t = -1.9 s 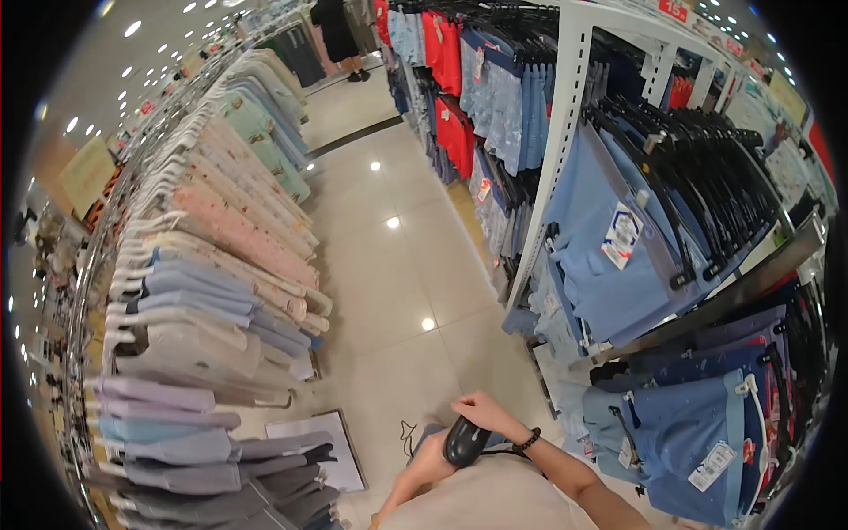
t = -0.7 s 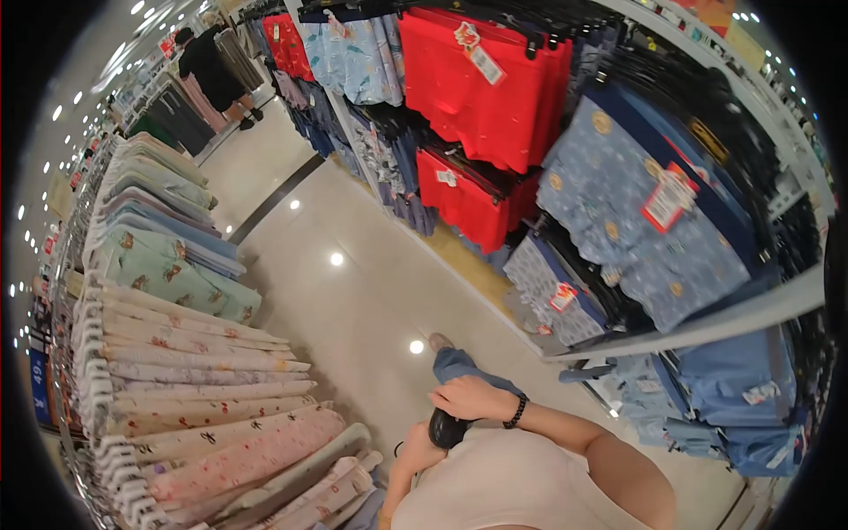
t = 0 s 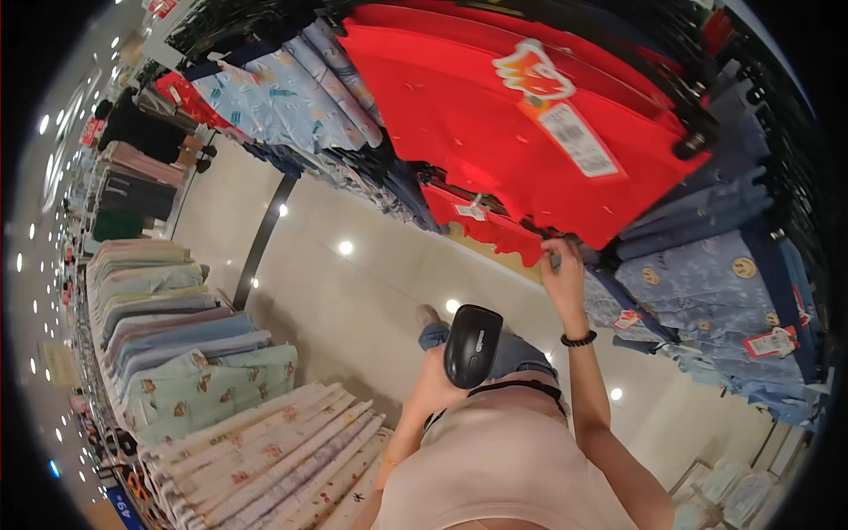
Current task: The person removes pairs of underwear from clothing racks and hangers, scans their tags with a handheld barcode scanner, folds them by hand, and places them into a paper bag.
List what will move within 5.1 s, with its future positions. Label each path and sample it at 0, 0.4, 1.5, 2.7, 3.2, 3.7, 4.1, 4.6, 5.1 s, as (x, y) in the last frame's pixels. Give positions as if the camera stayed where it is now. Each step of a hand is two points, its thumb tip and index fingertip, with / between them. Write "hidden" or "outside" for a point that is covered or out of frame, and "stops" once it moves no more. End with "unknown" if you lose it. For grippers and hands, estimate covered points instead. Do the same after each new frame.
black handheld barcode scanner: (472, 346) (338, 294) (277, 207) (230, 334) (218, 361) (221, 313) (250, 234) (300, 204) (325, 221)
wave-patterned underwear on a black hanger: (371, 189) (371, 189) (346, 183) (312, 305) (308, 341) (276, 340) (327, 247) (350, 193) (369, 187)
left hand: (483, 373)/(473, 358) (348, 317)/(343, 309) (271, 221)/(275, 211) (218, 341)/(240, 324) (208, 370)/(219, 362) (220, 330)/(222, 320) (249, 251)/(254, 244) (293, 218)/(298, 209) (319, 239)/(326, 229)
right hand: (545, 257)/(550, 245) (428, 291)/(437, 275) (346, 170)/(348, 168) (248, 378)/(250, 373) (262, 405)/(261, 400) (247, 386)/(244, 384) (314, 246)/(319, 249) (348, 175)/(351, 173) (341, 245)/(354, 223)

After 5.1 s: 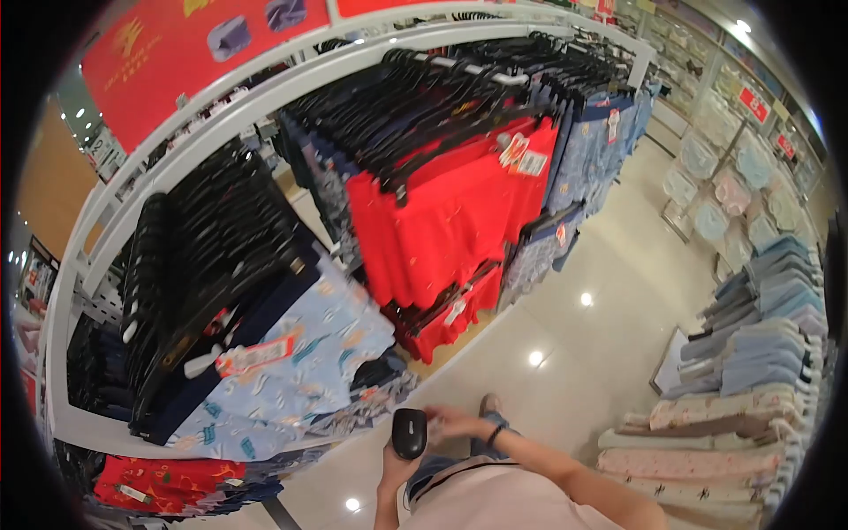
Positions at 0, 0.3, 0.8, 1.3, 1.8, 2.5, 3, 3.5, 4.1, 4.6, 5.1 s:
black handheld barcode scanner: (409, 433) (494, 349) (627, 335) (604, 266) (601, 200) (613, 217) (620, 210) (621, 205) (599, 192) (588, 195) (591, 196)
left hand: (427, 445)/(418, 437) (518, 367)/(504, 354) (581, 311)/(577, 309) (547, 234)/(535, 228) (549, 229)/(545, 223) (564, 214)/(560, 214) (561, 218)/(556, 211) (561, 219)/(555, 212) (578, 221)/(577, 215) (522, 244)/(508, 243) (529, 257)/(521, 256)
right hand: (432, 435)/(414, 416) (494, 388)/(485, 377) (614, 350)/(615, 348) (612, 280)/(611, 277) (599, 207)/(592, 202) (616, 226)/(613, 225) (622, 219)/(620, 218) (622, 215)/(621, 214) (607, 201)/(599, 188) (597, 202)/(589, 193) (599, 202)/(594, 195)

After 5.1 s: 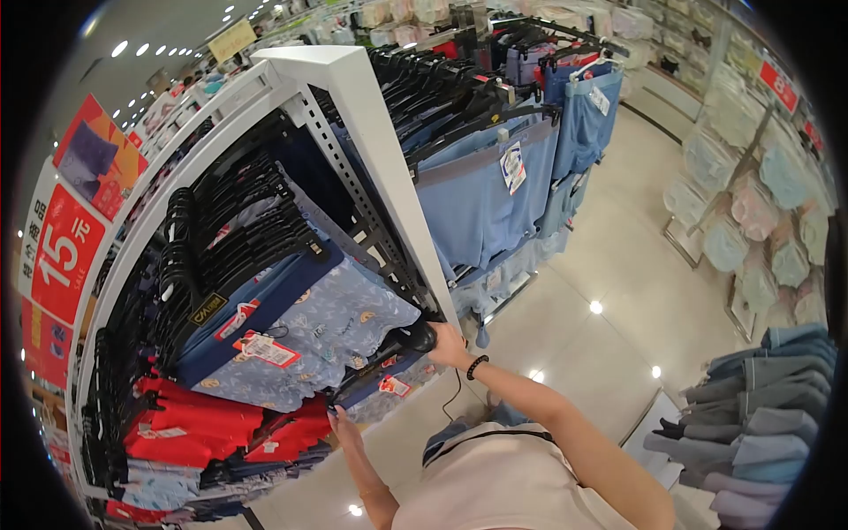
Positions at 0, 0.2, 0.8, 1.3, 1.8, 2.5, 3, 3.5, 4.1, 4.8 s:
black handheld barcode scanner: (415, 338) (415, 339) (428, 335) (428, 326) (395, 392) (320, 415) (334, 429) (398, 451) (492, 372) (631, 349)
lavender circle-patterned underwear with navy waistband: (394, 386) (393, 392) (399, 393) (401, 394) (346, 444) (387, 424) (386, 445) (383, 449) (456, 430) (543, 350)
left hand: (336, 407)/(333, 401) (335, 409)/(334, 402) (344, 413)/(337, 408) (334, 409)/(340, 411) (338, 410)/(341, 413) (347, 419)/(346, 412) (351, 442)/(347, 437) (314, 407)/(332, 410) (422, 381)/(447, 376) (616, 333)/(626, 308)
right hand: (428, 346)/(425, 333) (429, 351)/(425, 339) (421, 354)/(427, 337) (418, 341)/(421, 328) (405, 402)/(396, 386) (335, 419)/(329, 409) (349, 442)/(336, 422) (397, 493)/(387, 457) (479, 418)/(475, 393) (620, 380)/(620, 355)

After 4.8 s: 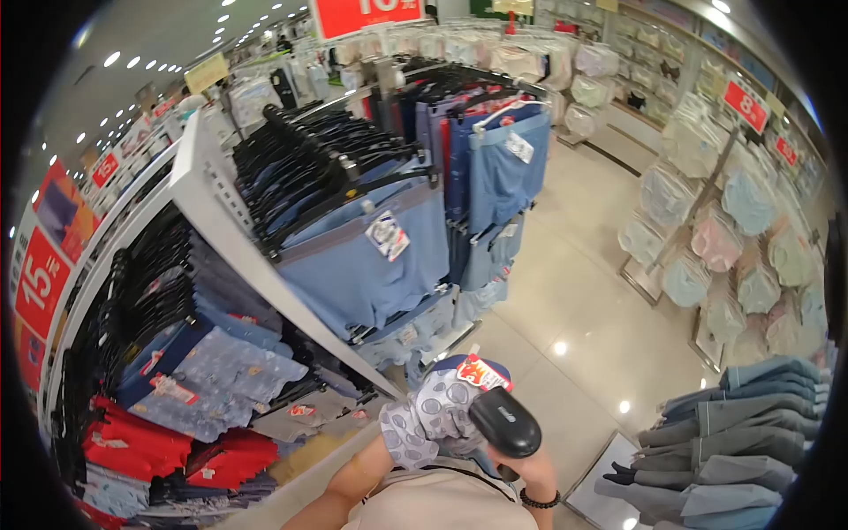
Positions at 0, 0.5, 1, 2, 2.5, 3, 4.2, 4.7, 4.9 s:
black handheld barcode scanner: (505, 423) (534, 358) (525, 271) (587, 233) (596, 173) (573, 146) (553, 84) (500, 85) (490, 91)
lavender circle-patterned underwear with navy waistband: (437, 409) (477, 349) (492, 256) (594, 196) (604, 153) (588, 108) (529, 99) (465, 99) (442, 82)
left hand: (486, 406)/(500, 380) (513, 351)/(525, 338) (511, 269)/(519, 264) (605, 198)/(599, 193) (606, 151)/(601, 145) (591, 121)/(589, 113) (548, 72)/(547, 79) (484, 72)/(486, 77) (458, 78)/(447, 81)
right hand: (486, 454)/(493, 427) (512, 379)/(521, 365) (526, 292)/(526, 281) (632, 161)/(625, 155) (607, 137)/(608, 135) (593, 96)/(595, 91) (487, 116)/(493, 120) (420, 101)/(429, 108) (413, 68)/(424, 71)

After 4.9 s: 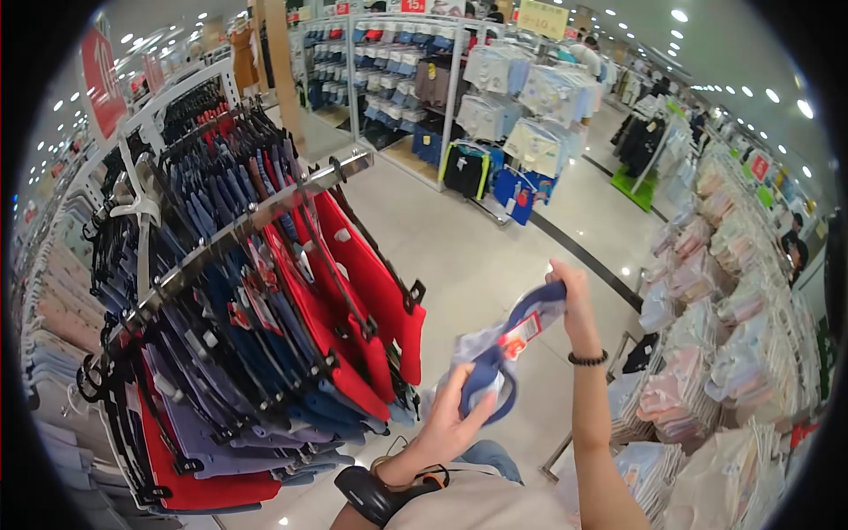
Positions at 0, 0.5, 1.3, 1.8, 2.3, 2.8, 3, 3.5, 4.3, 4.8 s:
black handheld barcode scanner: (368, 496) (466, 381) (445, 260) (393, 247) (368, 135) (355, 103) (339, 113) (301, 123) (317, 109) (336, 83)
lavender circle-patterned underwear with navy waistband: (490, 355) (530, 274) (482, 173) (395, 170) (379, 131) (360, 93) (343, 100) (316, 87) (287, 84) (289, 103)
left hand: (494, 404)/(484, 371) (548, 284)/(539, 257) (474, 200)/(480, 196) (402, 178)/(392, 167) (371, 100)/(375, 99) (359, 86)/(363, 89) (347, 91)/(349, 93) (302, 96)/(299, 93) (285, 98)/(275, 92) (292, 81)/(281, 84)
right hand: (552, 258)/(560, 293) (529, 241)/(548, 241) (464, 203)/(464, 197) (412, 156)/(399, 149) (405, 155)/(399, 156) (373, 84)/(378, 82) (355, 87)/(360, 88) (317, 105)/(309, 106) (293, 73)/(289, 73) (312, 114)/(304, 116)

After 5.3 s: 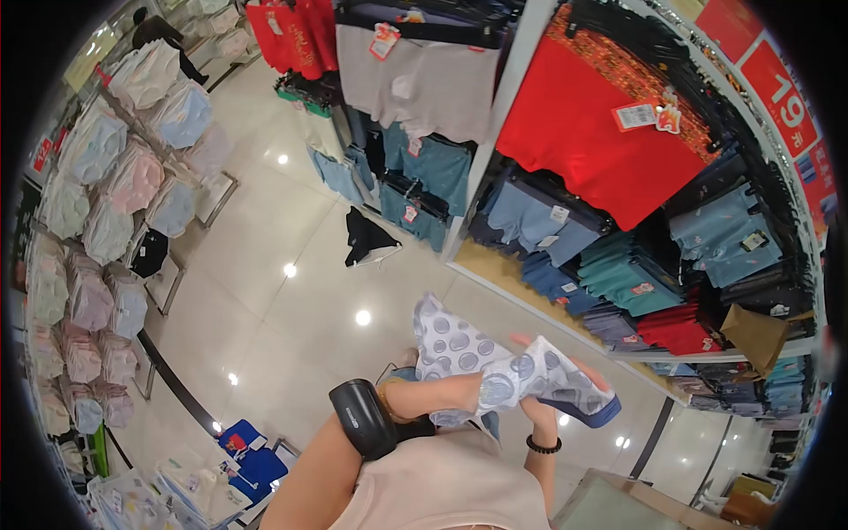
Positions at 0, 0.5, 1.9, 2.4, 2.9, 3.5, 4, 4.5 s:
black handheld barcode scanner: (364, 419) (243, 430) (273, 420) (266, 409) (333, 420) (584, 442) (703, 433) (733, 399)
lavender circle-patterned underwear with navy waistband: (510, 368) (398, 384) (446, 408) (479, 398) (527, 445) (667, 441) (704, 451) (718, 446)
left hand: (565, 340)/(590, 305) (359, 349)/(371, 297) (430, 427)/(469, 406) (417, 413)/(449, 412) (476, 420)/(504, 398) (624, 436)/(632, 421) (706, 443)/(708, 437) (715, 449)/(722, 445)
right hand: (506, 383)/(521, 352) (477, 411)/(479, 394) (510, 464)/(492, 477) (564, 408)/(558, 407) (580, 504)/(607, 478) (694, 458)/(695, 473) (686, 482)/(693, 472) (715, 451)/(719, 447)

